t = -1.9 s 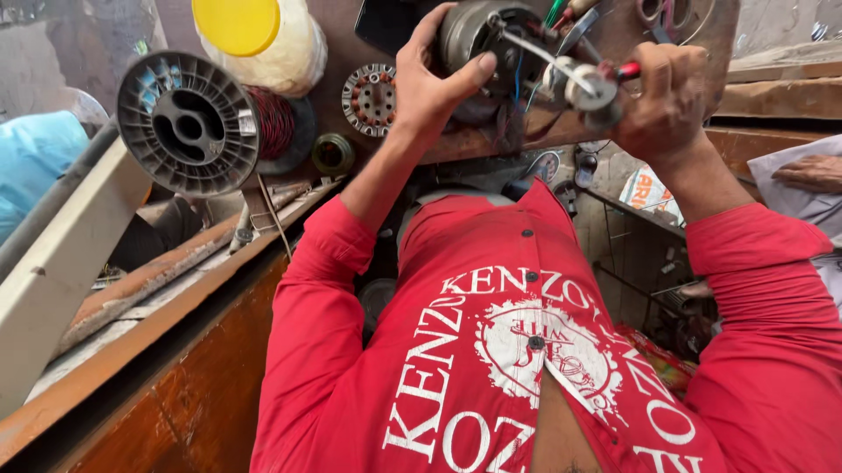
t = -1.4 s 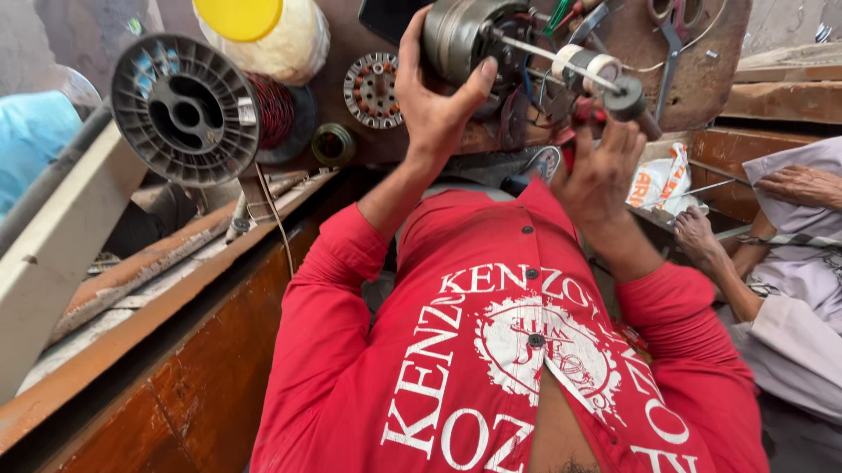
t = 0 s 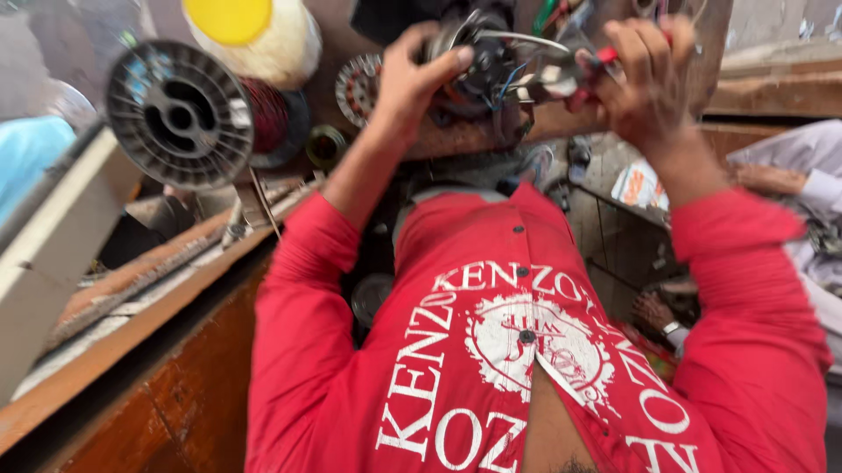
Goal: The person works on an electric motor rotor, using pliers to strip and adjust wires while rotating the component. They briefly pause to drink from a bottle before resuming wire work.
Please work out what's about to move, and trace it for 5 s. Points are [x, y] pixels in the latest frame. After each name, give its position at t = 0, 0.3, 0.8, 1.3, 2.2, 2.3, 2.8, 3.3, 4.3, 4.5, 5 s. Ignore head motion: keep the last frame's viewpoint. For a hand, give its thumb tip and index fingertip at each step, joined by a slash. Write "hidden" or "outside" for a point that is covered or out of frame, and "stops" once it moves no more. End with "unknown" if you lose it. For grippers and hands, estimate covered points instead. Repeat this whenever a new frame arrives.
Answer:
cylindrical metal electric motor: [471, 63] [460, 100] [489, 116] [499, 134] [503, 122] [499, 106] [503, 87] [492, 81] [496, 69] [487, 66] [479, 66]
red-handled pliers: [592, 66] [567, 77] [603, 87] [603, 87] [603, 87] [603, 87] [603, 87] [595, 99] [582, 119] stops
metal bracket with white cylinder and black knob: [553, 79] [353, 77] [357, 86] [365, 117] [405, 122] [455, 113] [575, 77] [548, 39] [558, 30] [574, 47] [587, 56]
left hand: [460, 52]/[452, 31] [405, 71]/[468, 71] [435, 70]/[540, 88] [446, 89]/[543, 110] [458, 89]/[510, 98] [461, 89]/[501, 94] [487, 91]/[471, 76] [470, 74]/[462, 72] [481, 73]/[461, 64] [485, 78]/[451, 55] [488, 84]/[438, 48]
right hand: [586, 103]/[595, 67] [567, 113]/[582, 89] [534, 150]/[552, 129] [539, 156]/[537, 147] [565, 135]/[569, 116] [587, 136]/[598, 129] [544, 123]/[551, 112] [561, 106]/[562, 90] [591, 160]/[599, 113] [583, 169]/[591, 126] [574, 169]/[590, 132]

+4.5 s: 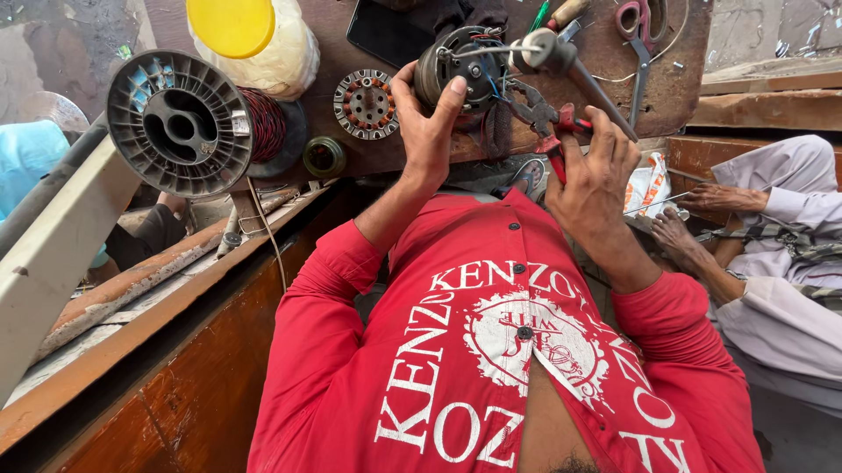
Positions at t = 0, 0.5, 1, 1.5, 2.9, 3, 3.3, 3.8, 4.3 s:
cylindrical metal electric motor: [459, 72] [451, 72] [473, 81] [456, 66] [441, 64] [455, 74] [448, 81] [474, 87] [495, 83]
red-handled pliers: [550, 124] [549, 124] [588, 91] [555, 130] [552, 124] [566, 75] [562, 97] [566, 85] [566, 85]
metal bracket with white cylinder and black knob: [539, 53] [551, 61] [552, 98] [558, 89] [548, 93] [533, 97] [480, 26] [459, 31] [545, 58]
left hand: [456, 83]/[425, 63] [459, 89]/[412, 56] [470, 74]/[452, 45] [465, 78]/[426, 30] [454, 80]/[404, 32] [453, 68]/[432, 46] [426, 71]/[442, 72] [449, 77]/[483, 95] [475, 81]/[463, 71]
right hand: [556, 169]/[562, 129] [547, 170]/[560, 134] [577, 111]/[585, 92] [560, 130]/[567, 109] [558, 113]/[563, 88] [561, 97]/[564, 74] [568, 127]/[563, 108] [511, 114]/[519, 96] [523, 100]/[529, 94]

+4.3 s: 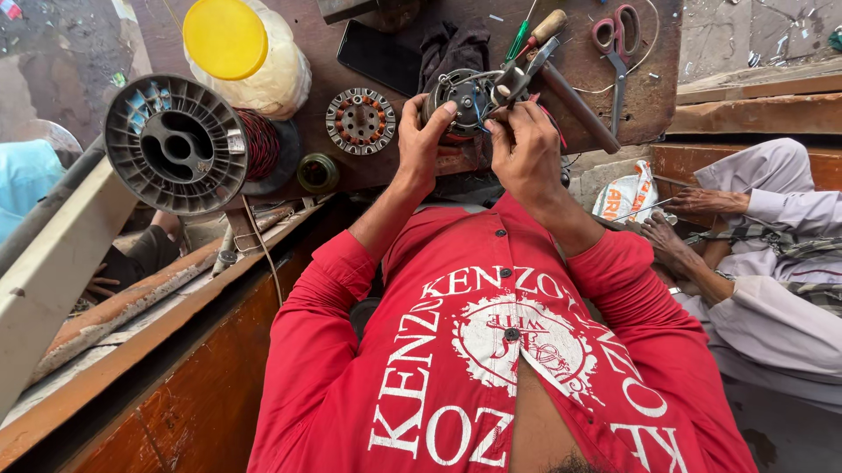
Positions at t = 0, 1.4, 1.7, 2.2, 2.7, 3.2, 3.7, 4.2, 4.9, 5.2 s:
cylindrical metal electric motor: [466, 105] [465, 105] [457, 119] [476, 128] [479, 139] [474, 142] [488, 118] [487, 118] [486, 118] [488, 124]
metal bracket with white cylinder and black knob: [510, 81] [509, 79] [431, 62] [366, 71] [368, 86] [405, 94] [505, 91] [512, 85] [507, 86] [505, 86]
left hand: [446, 104]/[437, 95] [451, 105]/[439, 99] [424, 97]/[459, 108] [431, 81]/[521, 108] [444, 103]/[520, 117] [432, 123]/[481, 128] [459, 115]/[470, 100] [459, 111]/[467, 104] [464, 109]/[474, 121] [464, 111]/[481, 124]
right hand: [490, 120]/[496, 115] [489, 117]/[501, 115] [528, 106]/[531, 106] [511, 163]/[526, 151] [526, 168]/[525, 155] [552, 140]/[550, 137] [513, 147]/[520, 132] [526, 121]/[550, 107] [510, 153]/[553, 115] [511, 151]/[553, 116]

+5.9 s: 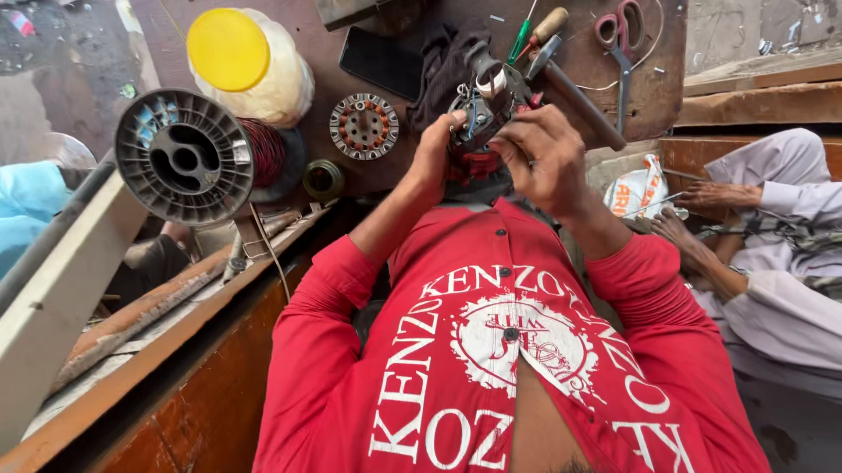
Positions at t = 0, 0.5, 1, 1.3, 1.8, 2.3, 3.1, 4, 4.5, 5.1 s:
cylindrical metal electric motor: [476, 126] [470, 128] [466, 103] [468, 89] [475, 93] [480, 96] [479, 99] [468, 118] [480, 118] [492, 113]
metal bracket with white cylinder and black knob: [491, 79] [487, 73] [488, 40] [489, 23] [487, 28] [491, 32] [490, 36] [453, 57] [529, 64] [534, 72]
left hand: [456, 113]/[482, 129] [451, 110]/[482, 135] [450, 91]/[470, 109] [456, 77]/[466, 99] [461, 76]/[478, 96] [468, 80]/[483, 98] [466, 86]/[482, 104] [449, 101]/[477, 116] [468, 105]/[451, 115] [482, 95]/[465, 107]
right hand: [491, 144]/[504, 133] [496, 139]/[495, 126] [491, 102]/[500, 98] [492, 74]/[500, 72] [498, 74]/[507, 65] [505, 76]/[512, 78] [508, 79]/[509, 80] [512, 98]/[517, 91] [507, 51]/[511, 54] [533, 38]/[527, 50]

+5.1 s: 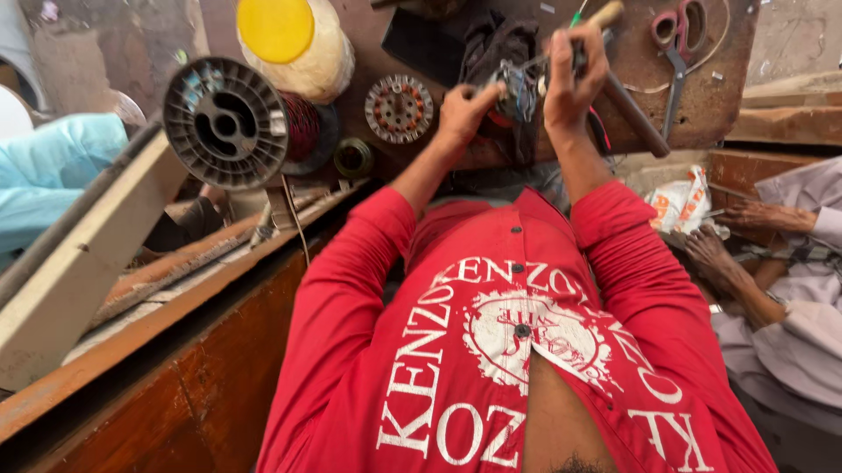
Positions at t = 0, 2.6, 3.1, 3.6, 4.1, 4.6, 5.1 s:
cylindrical metal electric motor: [513, 97] [504, 97] [512, 106] [507, 106] [496, 124] [500, 132] [498, 112]
metal bracket with white cylinder and black knob: [558, 60] [625, 43] [617, 40] [618, 21] stops
left hand: [504, 78]/[488, 88] [525, 119]/[481, 59] [531, 132]/[496, 65] [529, 133]/[490, 67] [457, 101]/[496, 103] [461, 79]/[551, 105] [464, 100]/[497, 70]
right hand: [559, 26]/[553, 37] [605, 19]/[620, 28] [604, 31]/[609, 21] [635, 66]/[656, 28] [564, 127]/[559, 112] [543, 162]/[549, 144] [545, 183]/[547, 183]

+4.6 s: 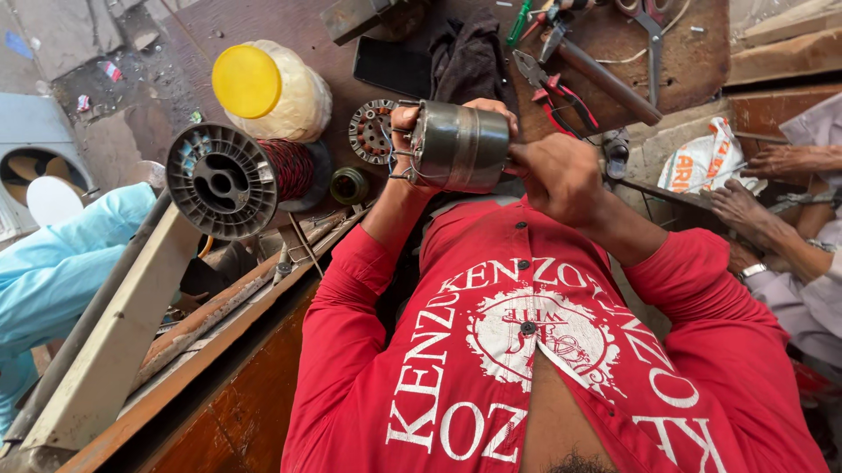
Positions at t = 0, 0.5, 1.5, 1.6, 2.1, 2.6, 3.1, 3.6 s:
cylindrical metal electric motor: [459, 147] [460, 125] [462, 113] [464, 114] [446, 118] [471, 92] stops
red-handled pliers: [549, 89] [549, 89] [543, 80] [543, 84] [545, 86] [557, 98] [575, 130] [540, 133]
left hand: [409, 107]/[506, 110] [422, 122]/[453, 85] [478, 132]/[433, 86] [483, 132]/[440, 87] [464, 132]/[424, 90] [491, 113]/[449, 61] [490, 113]/[452, 60] [488, 116]/[441, 63]
right hand: [514, 164]/[514, 147] [525, 183]/[526, 182] [554, 91]/[561, 81] [548, 113]/[556, 100] [558, 103]/[570, 73] [568, 135]/[582, 97] [578, 173]/[579, 140] [560, 179]/[553, 144]

